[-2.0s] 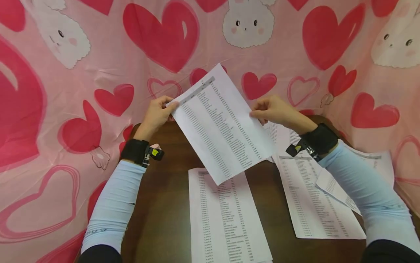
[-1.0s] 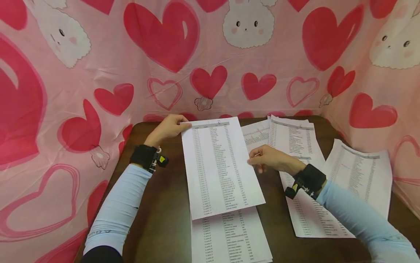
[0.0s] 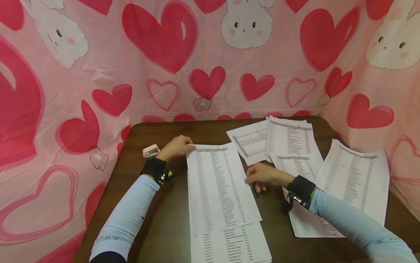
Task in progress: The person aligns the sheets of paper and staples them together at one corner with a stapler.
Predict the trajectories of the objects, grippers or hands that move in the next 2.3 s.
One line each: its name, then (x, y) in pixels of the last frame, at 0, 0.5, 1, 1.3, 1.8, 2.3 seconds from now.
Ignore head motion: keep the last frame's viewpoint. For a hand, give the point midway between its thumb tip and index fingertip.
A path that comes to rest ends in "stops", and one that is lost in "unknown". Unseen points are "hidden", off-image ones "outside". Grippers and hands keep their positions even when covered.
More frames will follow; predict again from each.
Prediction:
printed paper sheet: (220, 185) (219, 187) (219, 187) (219, 183) (216, 178) (215, 177)
stack of printed sheets: (230, 244) (230, 244) (230, 244) (227, 236) (218, 230) (217, 230)
left hand: (191, 149) (185, 150) (185, 173) (185, 169) (184, 156) (211, 148)
right hand: (245, 185) (246, 186) (241, 179) (239, 175) (241, 167) (260, 149)

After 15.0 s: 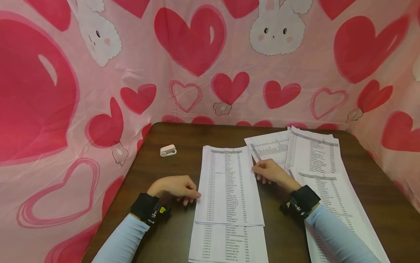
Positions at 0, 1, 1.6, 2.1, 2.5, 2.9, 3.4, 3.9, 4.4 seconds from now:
left hand: (192, 203) (223, 179) (242, 179) (260, 179) (272, 182) (279, 191) (281, 197) (289, 203) (293, 203)
right hand: (251, 172) (275, 161) (290, 159) (305, 161) (314, 165) (325, 171) (334, 177) (339, 181) (346, 183)

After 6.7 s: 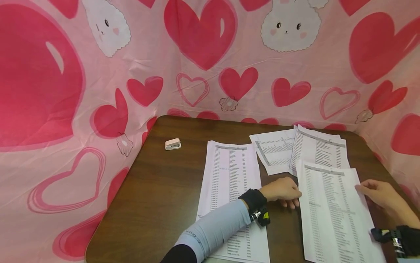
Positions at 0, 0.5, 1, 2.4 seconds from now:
printed paper sheet: (337, 213) (325, 201) (310, 190) (270, 169)
left hand: (298, 200) (289, 186) (272, 173) (237, 158)

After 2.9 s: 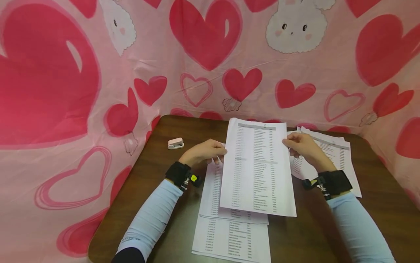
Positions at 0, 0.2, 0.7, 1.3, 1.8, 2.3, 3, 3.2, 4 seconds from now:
printed paper sheet: hidden (251, 161) (242, 159) (241, 178) (240, 182) (237, 183) (239, 185) (240, 185) (247, 196)

